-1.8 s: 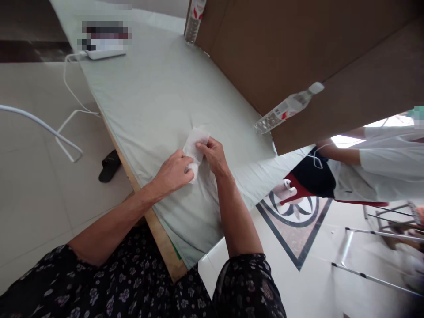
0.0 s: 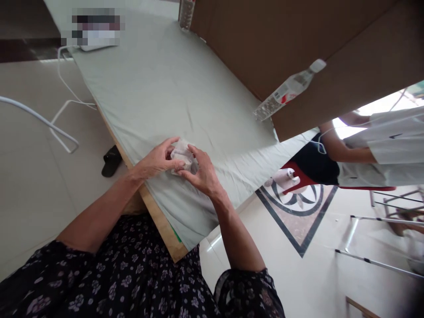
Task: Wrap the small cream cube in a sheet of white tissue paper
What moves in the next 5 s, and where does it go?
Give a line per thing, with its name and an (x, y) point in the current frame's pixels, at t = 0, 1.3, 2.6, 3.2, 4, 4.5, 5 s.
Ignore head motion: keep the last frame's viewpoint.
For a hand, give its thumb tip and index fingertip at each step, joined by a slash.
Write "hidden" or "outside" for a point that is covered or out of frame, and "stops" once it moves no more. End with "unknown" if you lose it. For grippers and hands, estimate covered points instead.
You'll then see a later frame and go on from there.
small cream cube with red print: (180, 163) (180, 161) (179, 153) stops
left hand: (185, 162)/(180, 138) (182, 160)/(180, 139) (178, 146)/(178, 131) (177, 145)/(178, 131) (170, 143)/(170, 130) (172, 146)/(172, 131) (175, 152)/(176, 137)
right hand: (176, 171)/(183, 145) (177, 163)/(192, 138) (186, 146)/(182, 147) (180, 159)/(181, 142) (178, 158)/(191, 134) (177, 160)/(186, 139) (183, 152)/(180, 153)

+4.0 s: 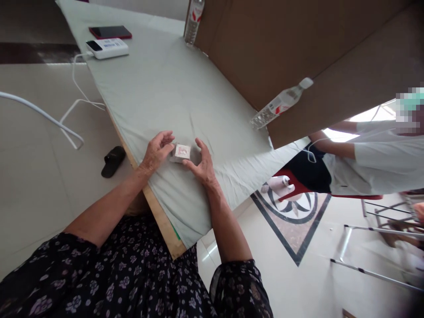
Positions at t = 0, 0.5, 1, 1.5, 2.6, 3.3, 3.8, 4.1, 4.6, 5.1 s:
white tissue paper sheet: (182, 153) (184, 153) (183, 152) (183, 153) (192, 146) (196, 145) (193, 137) (190, 123) stops
left hand: (174, 145)/(174, 133) (176, 148)/(176, 134) (178, 153)/(179, 140) (184, 157)/(182, 140) (184, 150)/(187, 146) (184, 137)/(181, 134) (168, 133)/(167, 134) (177, 114)/(188, 115) (180, 118)/(206, 125) (180, 115)/(206, 127)
right hand: (181, 160)/(193, 138) (180, 161)/(189, 143) (186, 154)/(183, 155) (192, 141)/(189, 145) (191, 139)/(198, 144) (213, 147)/(212, 152) (213, 149)/(214, 140) (215, 142)/(214, 138) (199, 148)/(199, 139) (198, 145)/(195, 143)

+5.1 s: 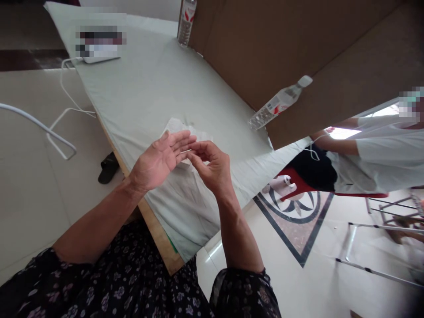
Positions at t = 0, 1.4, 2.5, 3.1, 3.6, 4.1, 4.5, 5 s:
white tissue paper sheet: (179, 129) (184, 153) stops
small cream cube with red print: hidden (229, 154) (234, 160) (234, 160) (233, 160) (182, 155) stops
left hand: (166, 123)/(198, 133) (176, 177)/(180, 153) (177, 172)/(181, 159) (177, 174)/(180, 159) (174, 170)/(175, 153) (171, 173)/(173, 153) stops
right hand: (190, 152)/(187, 150) (223, 158)/(230, 149) (188, 174)/(192, 157) (188, 152)/(187, 143) (228, 162)/(234, 151) (182, 163)/(179, 145) (182, 162)/(180, 145) (180, 187)/(181, 173)

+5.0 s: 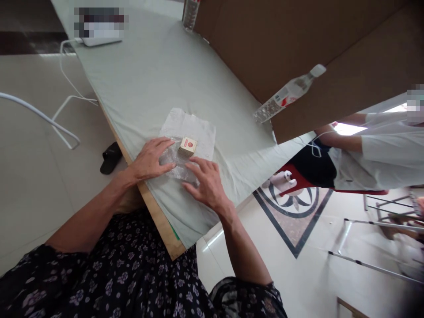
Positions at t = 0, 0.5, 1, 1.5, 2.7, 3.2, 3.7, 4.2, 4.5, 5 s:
white tissue paper sheet: (188, 143) (190, 138) (191, 132) (190, 139) (186, 138) (187, 138) (188, 139) (191, 137) (195, 137) (201, 148)
small cream cube with red print: (187, 147) (187, 147) (188, 145) (187, 153) hidden hidden hidden hidden hidden (188, 156)
left hand: (173, 164)/(175, 143) (177, 158)/(177, 154) (184, 141)/(182, 140) (183, 148)/(181, 148) (164, 145)/(155, 139) (166, 145)/(160, 133) (164, 146)/(157, 137) (168, 146)/(164, 149) (177, 147)/(175, 145) (180, 153)/(185, 153)
right hand: (183, 178)/(184, 164) (193, 159)/(189, 161) (195, 140)/(195, 144) (199, 145)/(198, 148) (180, 156)/(179, 154) (179, 155)/(179, 152) (179, 156)/(178, 152) (179, 155)/(178, 152) (180, 154)/(179, 148) (214, 157)/(213, 155)

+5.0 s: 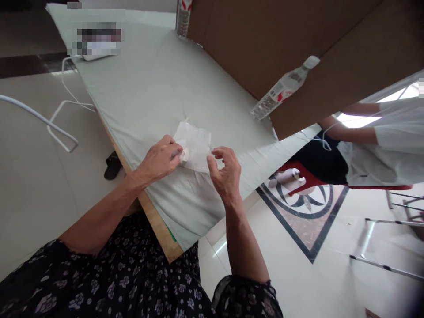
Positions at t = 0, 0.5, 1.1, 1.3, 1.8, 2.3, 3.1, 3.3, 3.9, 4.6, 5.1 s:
white tissue paper sheet: (192, 147) (192, 145) (190, 142) (187, 140) (185, 140) (186, 138) (186, 142) (186, 141) (184, 153) (181, 157) (185, 154)
left hand: (174, 154)/(180, 153) (180, 157)/(183, 155) (183, 159)/(184, 156) (183, 158)/(184, 155) (183, 157)/(182, 148) (181, 160)/(182, 143) (181, 160)/(188, 148) (181, 161)/(190, 157) (177, 161)/(178, 139) (179, 155)/(181, 152) (181, 159)/(181, 143)
right hand: (208, 156)/(207, 154) (195, 155)/(210, 140) (190, 149)/(200, 134) (185, 150)/(194, 133) (191, 162)/(186, 140) (190, 150)/(186, 136) (184, 137)/(189, 138) (185, 136)/(190, 139) (183, 152)/(182, 154) (181, 158)/(181, 156) (191, 160)/(198, 151)

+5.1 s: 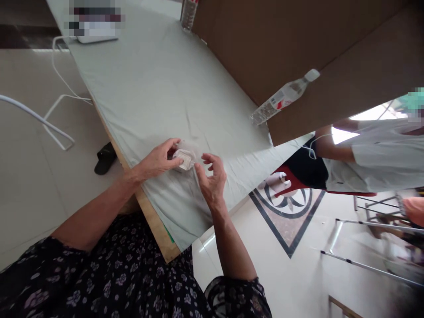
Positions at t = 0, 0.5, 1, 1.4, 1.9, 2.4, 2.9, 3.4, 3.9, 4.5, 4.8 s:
white tissue paper sheet: (185, 155) (182, 159) (179, 165) (179, 160) (180, 156) (181, 156) (177, 156) (178, 156) (180, 151) stops
small cream cube with red print: (184, 161) (179, 163) (177, 166) (178, 164) (177, 162) (180, 161) (176, 159) (178, 156) (180, 151) stops
left hand: (182, 160)/(182, 144) (183, 152)/(182, 153) (184, 149)/(178, 154) (181, 158)/(184, 154) (178, 157)/(177, 138) (178, 154)/(179, 138) (179, 150)/(181, 141) (173, 161)/(170, 134) (173, 156)/(173, 131) (178, 151)/(176, 131) (177, 152)/(177, 132)
right hand: (193, 163)/(199, 153) (178, 170)/(182, 150) (174, 173)/(176, 158) (177, 163)/(180, 153) (180, 157)/(189, 136) (183, 138)/(185, 131) (180, 163)/(174, 162) (179, 169)/(189, 139) (177, 159)/(185, 137) (183, 148)/(180, 152) (185, 142)/(183, 146)

